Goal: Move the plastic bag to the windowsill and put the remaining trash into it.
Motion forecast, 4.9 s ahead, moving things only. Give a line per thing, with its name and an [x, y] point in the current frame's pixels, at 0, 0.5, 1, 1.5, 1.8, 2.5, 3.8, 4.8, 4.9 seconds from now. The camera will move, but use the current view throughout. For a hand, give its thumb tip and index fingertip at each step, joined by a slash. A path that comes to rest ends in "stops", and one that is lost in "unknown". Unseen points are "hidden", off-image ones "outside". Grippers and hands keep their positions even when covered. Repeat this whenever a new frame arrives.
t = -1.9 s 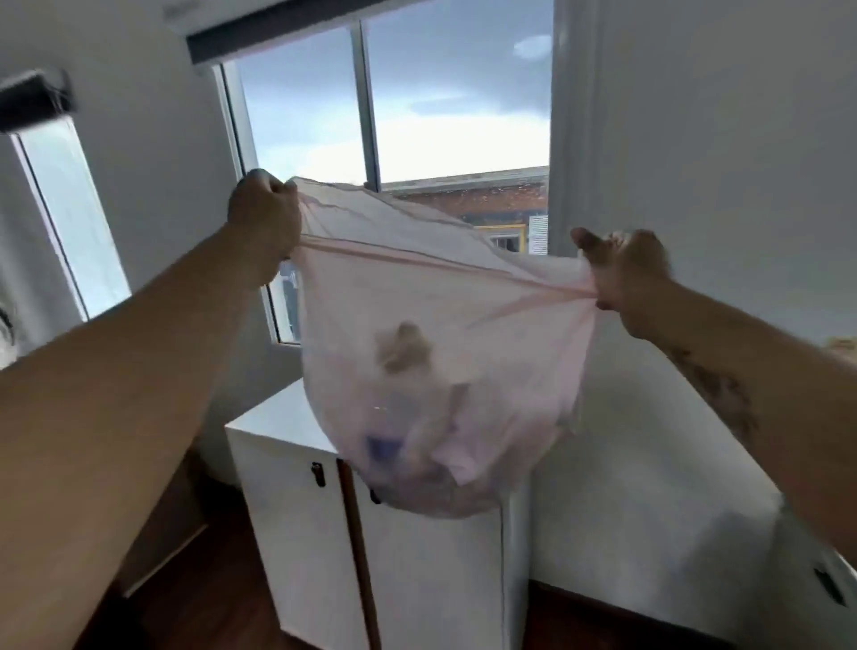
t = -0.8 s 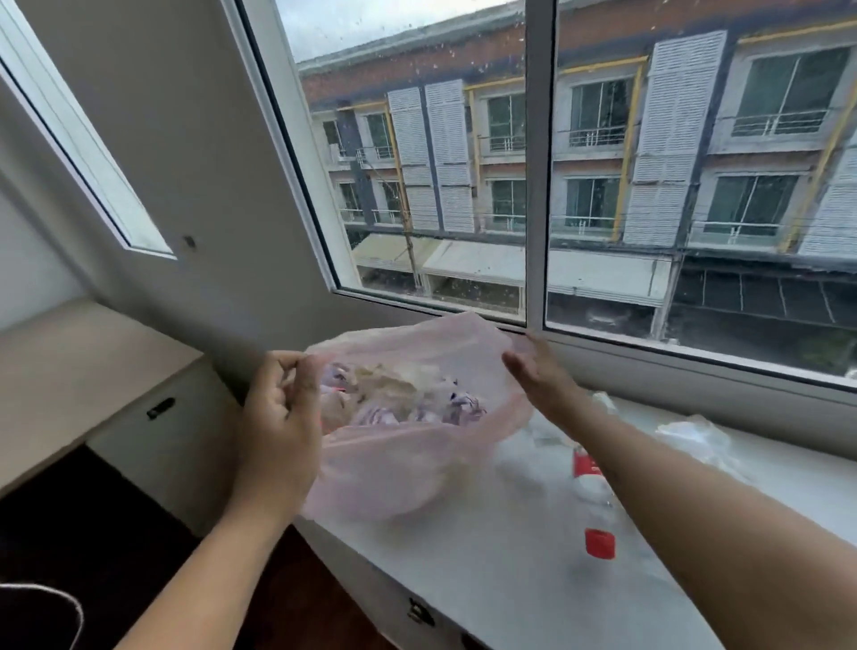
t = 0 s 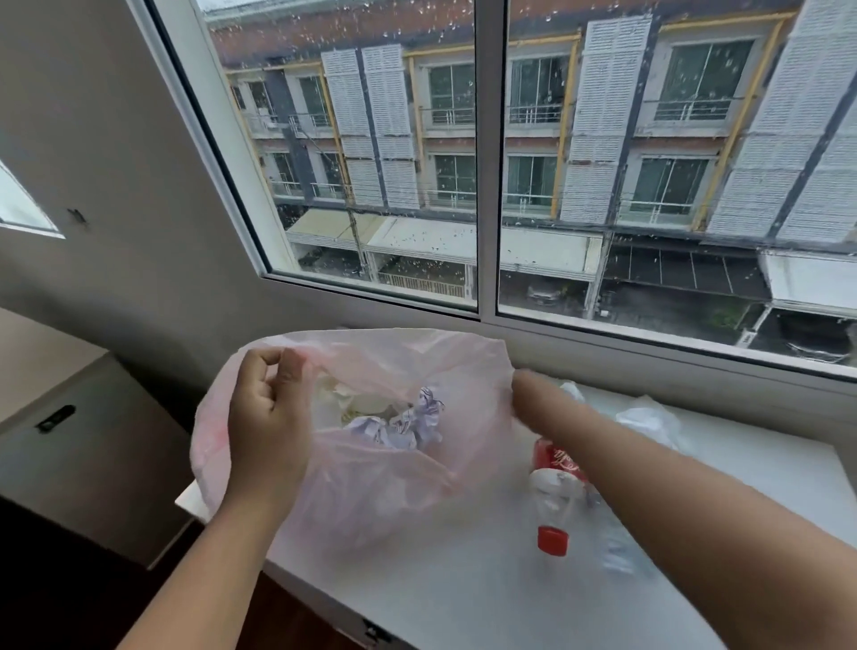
clear bottle with red label and cap: [558, 466] [558, 466] [547, 461] [432, 452] [412, 406] [457, 424] stops
water bottle with green and blue label: [621, 536] [621, 536] [621, 536] [621, 536] [621, 536] [590, 467] hidden hidden hidden
crumpled clear plastic wrapper: [653, 429] [653, 429] [653, 429] [653, 429] [653, 429] [653, 429] [610, 475] [321, 384] [333, 373]
crumpled white tissue: [479, 410] [426, 405] [438, 419] hidden hidden hidden hidden hidden hidden
left hand: [296, 346]/[305, 363] [333, 326]/[337, 338] [356, 349]/[363, 363] [315, 309]/[323, 327] [337, 327]/[343, 341] [371, 338]/[377, 354] [377, 355]/[378, 364] [301, 346]/[311, 359] [300, 341]/[311, 354]
right hand: [506, 389]/[505, 397] [431, 425]/[421, 417] [521, 487]/[540, 415] [458, 500]/[428, 433] [434, 431]/[408, 389] [575, 496]/[584, 428] [578, 469]/[621, 408] [296, 389]/[313, 378] [303, 381]/[329, 369]

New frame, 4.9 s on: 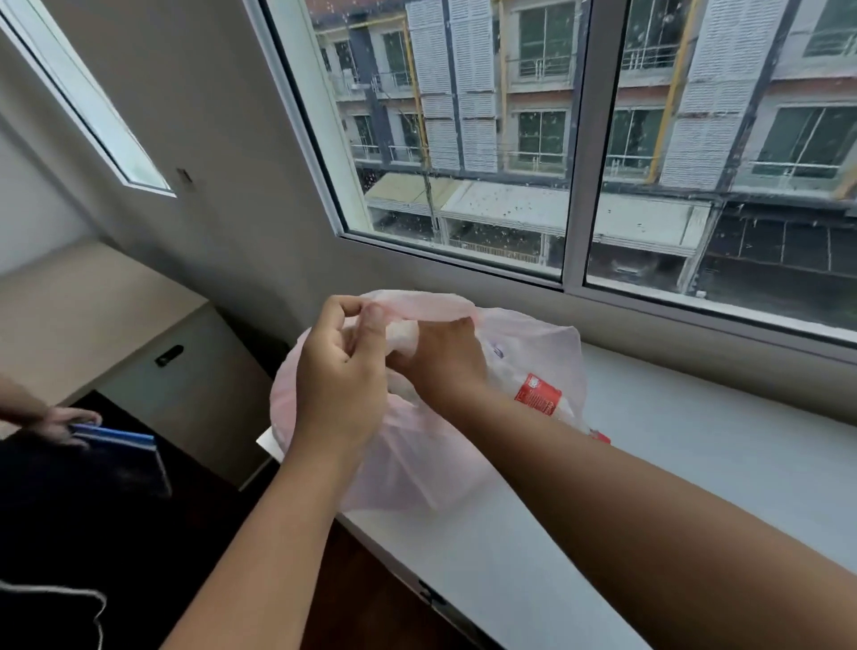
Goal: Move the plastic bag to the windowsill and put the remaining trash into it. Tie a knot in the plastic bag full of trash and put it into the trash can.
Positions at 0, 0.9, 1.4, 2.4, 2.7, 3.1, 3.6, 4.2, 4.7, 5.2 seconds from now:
pink plastic trash bag: [422, 409] [420, 411] [454, 330] [607, 327] [619, 329] [656, 326] [684, 337] [666, 358] [677, 331] [679, 348]
crumpled clear plastic wrapper: [403, 336] [402, 354] hidden hidden hidden hidden hidden hidden hidden hidden
left hand: [371, 301]/[381, 315] [365, 288]/[373, 306] [296, 141]/[305, 168] [461, 130]/[471, 149] [527, 143]/[531, 139] [512, 106]/[528, 135] [641, 205]/[612, 86] [543, 275]/[519, 252] [558, 149]/[588, 153] [587, 150]/[579, 170]
right hand: [372, 343]/[398, 332] [578, 384]/[565, 394] [686, 245]/[669, 255] outside outside outside outside outside outside outside

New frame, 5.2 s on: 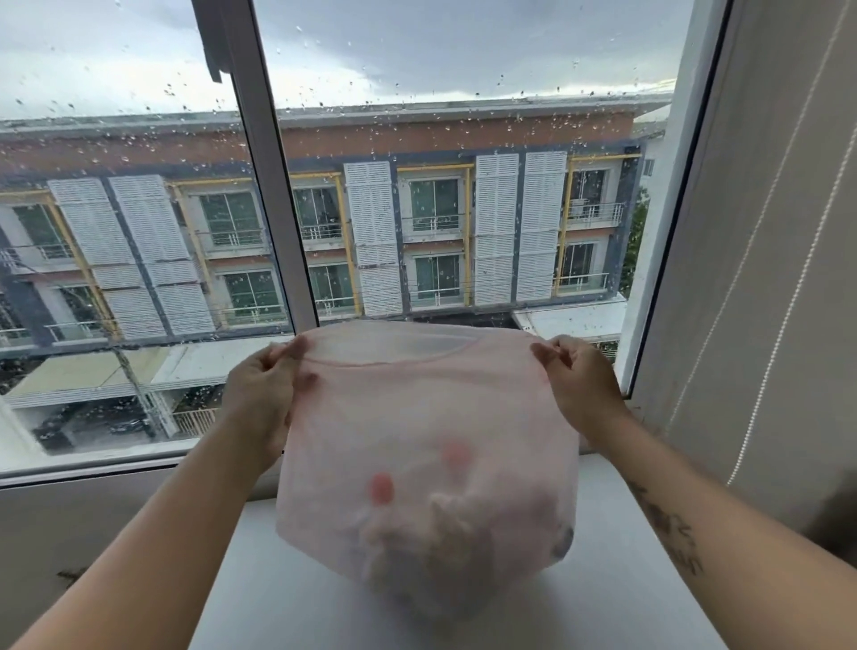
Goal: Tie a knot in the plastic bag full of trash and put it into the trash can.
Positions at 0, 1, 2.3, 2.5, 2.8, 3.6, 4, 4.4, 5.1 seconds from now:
pink plastic trash bag: [428, 469] [428, 472] [441, 498] [441, 503] [447, 504] [449, 506] stops
left hand: [304, 336]/[303, 353] [322, 355]/[342, 348] [367, 373]/[378, 367] [360, 365]/[377, 357] [370, 378]/[404, 362] [397, 371]/[401, 349] [401, 364]/[412, 365] [424, 377]/[425, 352] [428, 371]/[418, 378]
right hand: [536, 340]/[549, 371] [522, 317]/[503, 322] [492, 328]/[472, 332] [495, 333]/[475, 337] [483, 355]/[453, 352] [474, 355]/[458, 342] [474, 344]/[448, 357] [448, 356]/[454, 350] [422, 375]/[432, 378]

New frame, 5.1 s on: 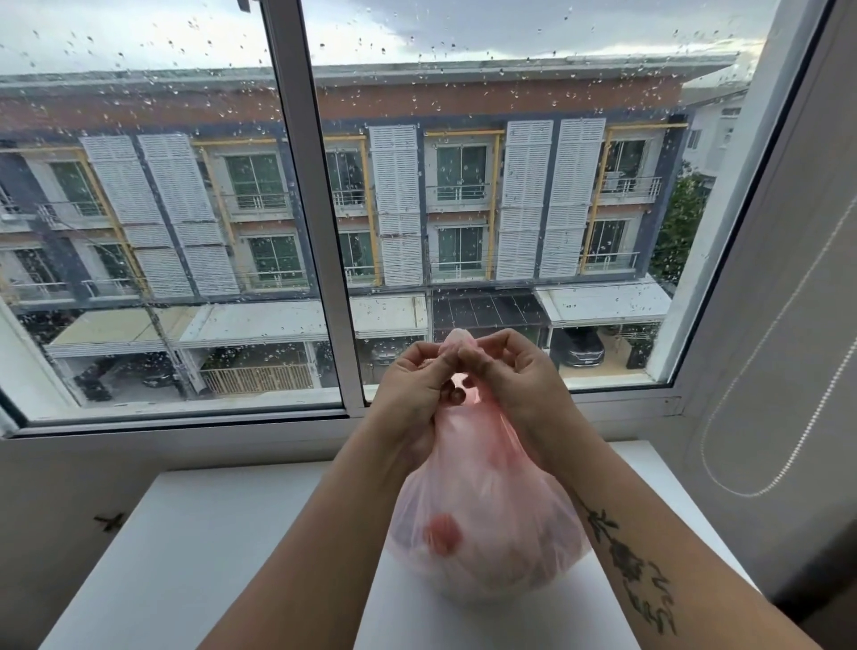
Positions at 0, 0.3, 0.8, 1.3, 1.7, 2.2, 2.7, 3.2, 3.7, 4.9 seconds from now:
left hand: [463, 347]/[453, 355] [441, 321]/[432, 348] [430, 320]/[422, 354] [436, 320]/[436, 348] [430, 332]/[440, 357] [457, 345]/[470, 345] [469, 338]/[472, 348] [459, 325]/[445, 361] [447, 320]/[439, 354] [461, 340]/[469, 349]
right hand: [459, 352]/[468, 355] [482, 333]/[482, 343] [485, 340]/[484, 345] [469, 398]/[465, 399] [519, 333]/[493, 329] [489, 341]/[498, 325] [473, 342]/[470, 345] [467, 353]/[471, 365] [459, 384]/[450, 378] [509, 320]/[500, 331]

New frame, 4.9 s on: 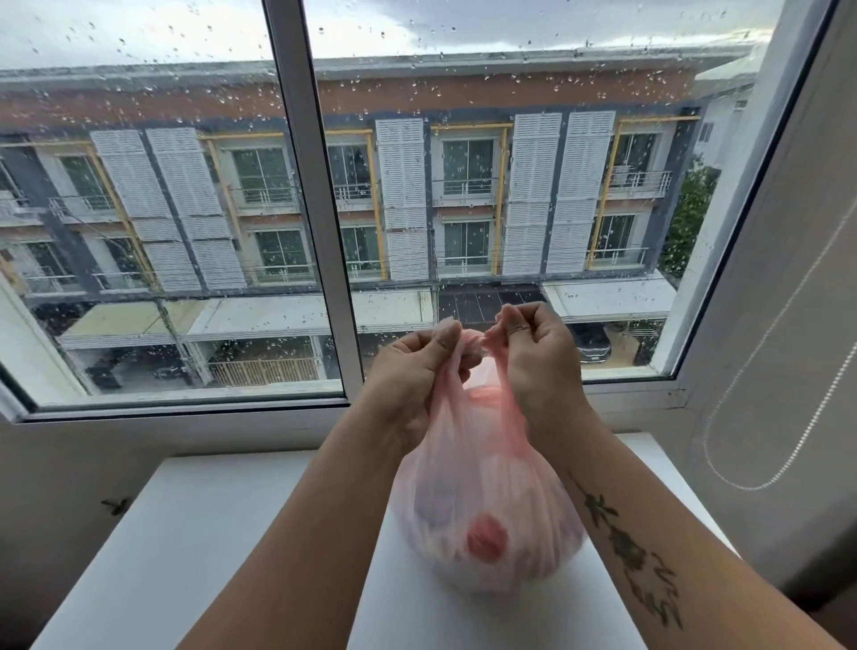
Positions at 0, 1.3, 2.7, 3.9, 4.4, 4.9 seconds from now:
pink plastic trash bag: [485, 482] [500, 478] [469, 496] outside outside outside
left hand: [460, 327]/[468, 336] [467, 325]/[468, 338] [429, 416]/[447, 426] outside outside outside
right hand: [509, 308]/[500, 319] [519, 332]/[526, 339] [456, 458]/[474, 424] outside outside outside

